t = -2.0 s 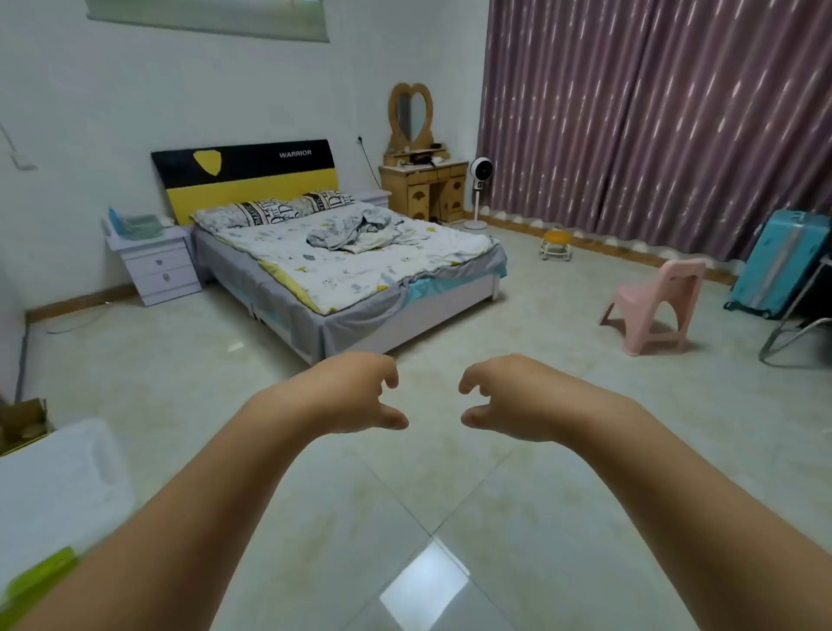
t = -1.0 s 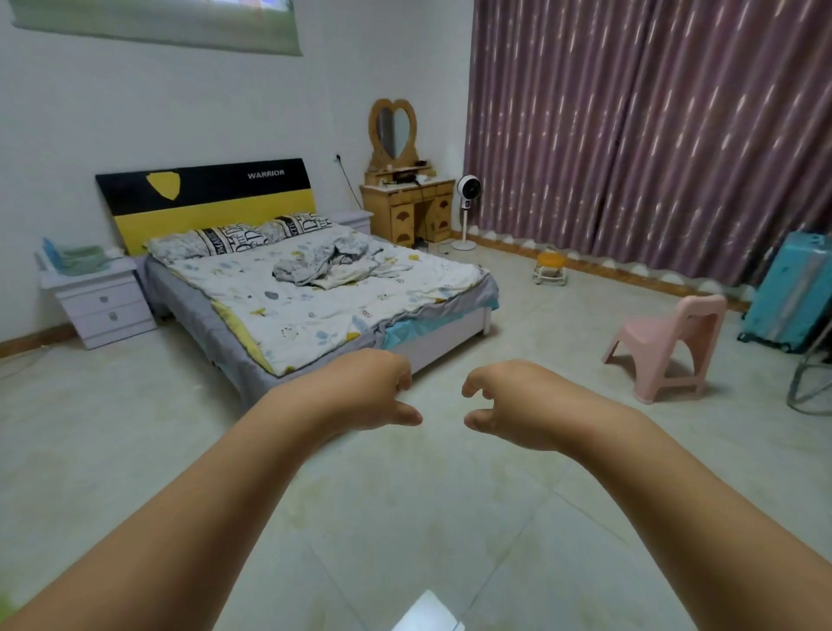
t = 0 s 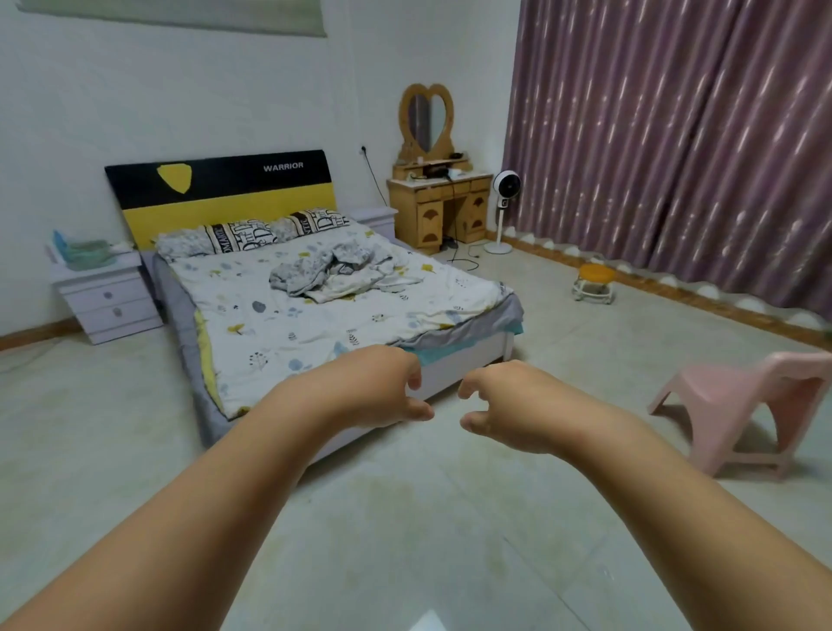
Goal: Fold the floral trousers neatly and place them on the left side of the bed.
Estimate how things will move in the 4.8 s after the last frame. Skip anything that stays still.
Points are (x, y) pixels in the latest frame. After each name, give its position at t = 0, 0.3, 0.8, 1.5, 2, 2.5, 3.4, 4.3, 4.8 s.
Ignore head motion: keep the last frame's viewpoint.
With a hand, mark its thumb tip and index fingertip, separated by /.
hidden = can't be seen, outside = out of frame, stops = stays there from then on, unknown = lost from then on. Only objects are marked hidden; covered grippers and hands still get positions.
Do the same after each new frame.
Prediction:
left hand: (432, 405)/(418, 379) (434, 345)/(422, 329) (433, 301)/(424, 292) (446, 270)/(435, 264) (419, 250)/(409, 248) (406, 232)/(395, 232) (372, 217)/(363, 218) (352, 230)/(346, 234) (334, 242)/(330, 245)
right hand: (451, 410)/(452, 383) (458, 343)/(456, 327) (476, 284)/(471, 278) (475, 260)/(470, 260) (445, 240)/(440, 241) (426, 221)/(421, 221) (392, 212)/(391, 215) (373, 226)/(372, 229) (357, 241)/(352, 239)

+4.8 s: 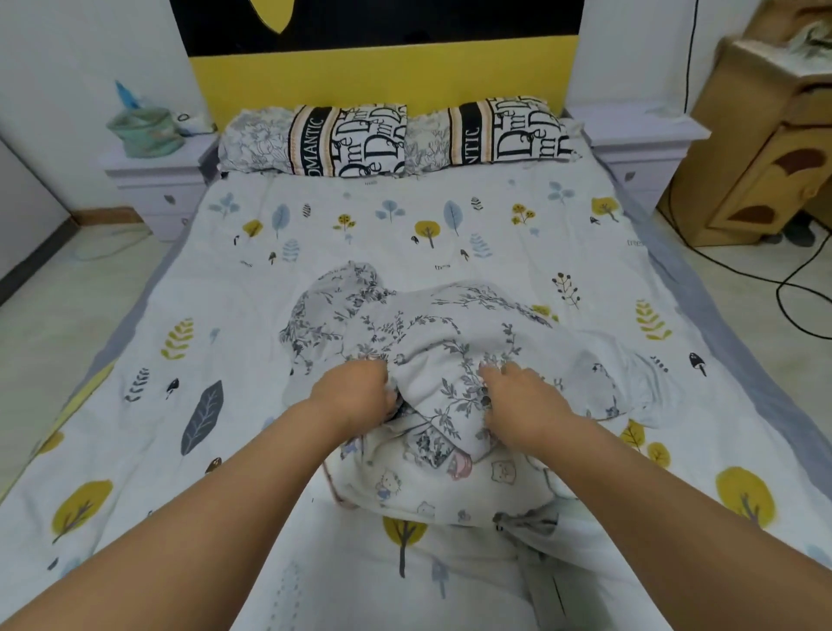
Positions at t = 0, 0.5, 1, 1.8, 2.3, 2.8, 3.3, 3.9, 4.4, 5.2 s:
grey floral trousers: (439, 354) (437, 366) (426, 385) (426, 560) (584, 518) outside outside outside (507, 606) (540, 592)
left hand: (391, 383)/(379, 377) (411, 369)/(408, 369) (405, 362)/(389, 375) (444, 188)/(373, 276) (48, 586)/outside unknown
right hand: (489, 402)/(481, 368) (467, 371)/(469, 349) (490, 387)/(482, 387) (434, 328)/(506, 288) unknown

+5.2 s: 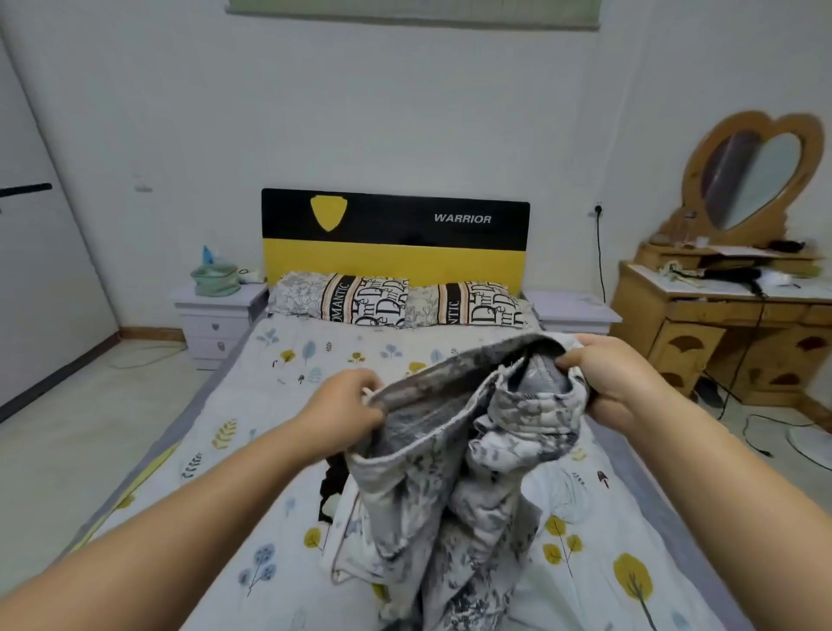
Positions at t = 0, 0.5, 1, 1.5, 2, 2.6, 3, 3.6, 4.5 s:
grey floral trousers: (455, 488) (465, 516) (471, 524) (474, 532) (485, 516) (495, 511) (513, 472) (534, 477) outside
left hand: (378, 410)/(389, 400) (348, 323)/(345, 313) (364, 392)/(391, 383) (355, 411)/(386, 406) (394, 366)/(404, 385) (367, 431)/(383, 422) (355, 303)/(354, 298) (361, 266)/(349, 272) unknown
right hand: (554, 368)/(540, 354) (572, 454)/(537, 401) (651, 406)/(621, 410) (629, 393)/(605, 403) (617, 369)/(600, 382) (655, 377)/(655, 375) (710, 318)/(704, 328) (689, 347)/(681, 337) unknown

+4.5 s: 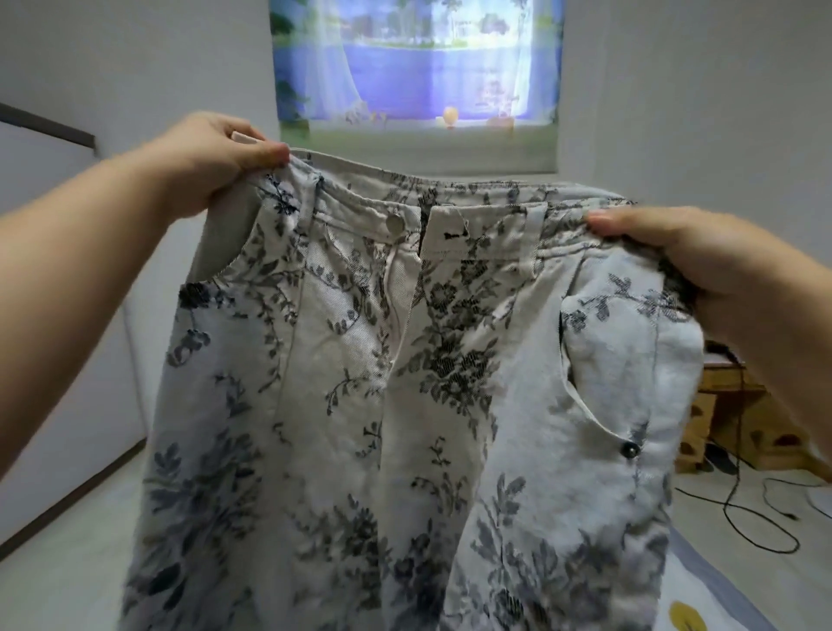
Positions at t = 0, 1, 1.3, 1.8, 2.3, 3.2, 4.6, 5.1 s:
grey floral trousers: (416, 429) (642, 598) (679, 624) outside outside outside outside outside
left hand: (289, 147)/(284, 156) (579, 461)/(571, 464) (622, 508)/(615, 508) (659, 618)/(632, 591) (649, 600)/(643, 599) outside outside outside
right hand: (591, 225)/(555, 245) (722, 572)/(737, 590) (766, 620)/outside outside outside outside outside outside

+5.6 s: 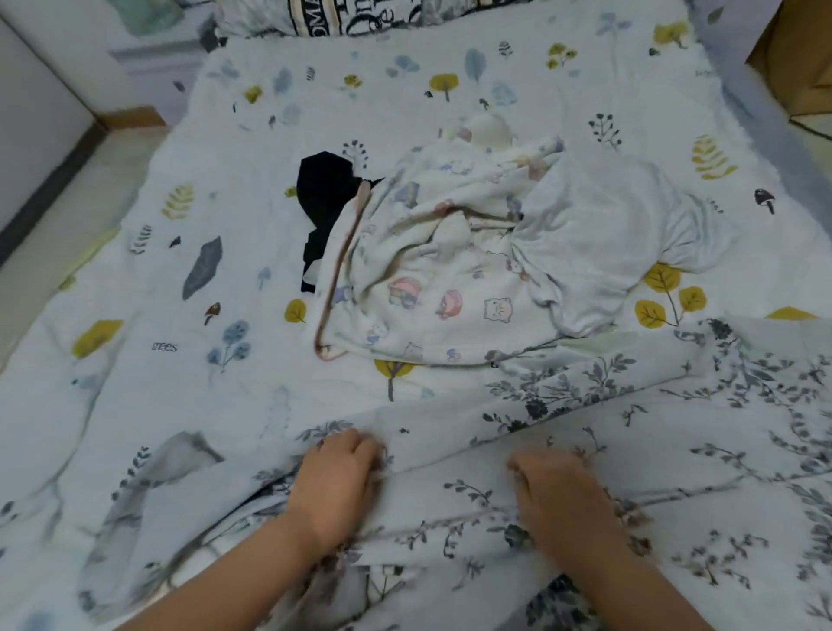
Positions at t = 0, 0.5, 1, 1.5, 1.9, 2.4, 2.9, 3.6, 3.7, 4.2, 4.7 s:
grey floral trousers: (559, 488) (416, 508) (387, 438) (411, 429) (361, 438) (347, 426) (305, 427) (265, 434) (279, 433) (322, 442) (445, 500)
left hand: (365, 483)/(371, 465) (240, 467)/(248, 457) (179, 336)/(167, 345) (199, 410)/(182, 414) (156, 389)/(122, 401) (153, 421)/(157, 439) (185, 456)/(156, 455) (143, 427)/(122, 400) (172, 430)/(154, 395) (180, 454)/(186, 424) (269, 617)/(323, 564)
right hand: (517, 459)/(499, 447) (468, 420)/(453, 412) (467, 337)/(478, 338) (315, 507)/(326, 443) (315, 603)/(304, 554) (256, 389)/(263, 392) (228, 337)/(235, 329) (176, 369)/(184, 321) (203, 388)/(216, 342) (226, 405)/(235, 389) outside/(329, 574)

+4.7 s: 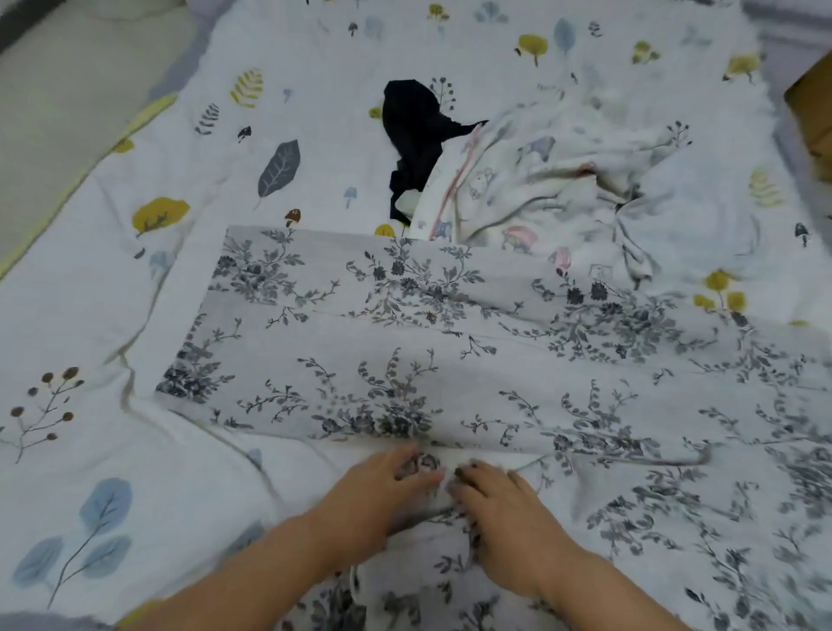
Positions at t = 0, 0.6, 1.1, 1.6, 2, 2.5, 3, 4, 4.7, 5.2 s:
grey floral trousers: (572, 423) (598, 475) (533, 458) (465, 433) (423, 434) (326, 458) (390, 445) (451, 438) (525, 457) (577, 502)
left hand: (392, 502)/(445, 463) (405, 552)/(413, 519) (291, 417)/(255, 397) (294, 540)/(294, 539) (286, 554)/(268, 518) (60, 566)/(72, 570) (214, 451)/(187, 397) outside/(485, 591) outside/(631, 594) outside
right hand: (471, 529)/(442, 474) (553, 509)/(574, 532) (532, 426)/(551, 443) (363, 395)/(373, 364) (325, 379)/(337, 390) (134, 347)/(149, 360) (338, 428)/(371, 379) outside/(762, 587) outside/(806, 570) outside

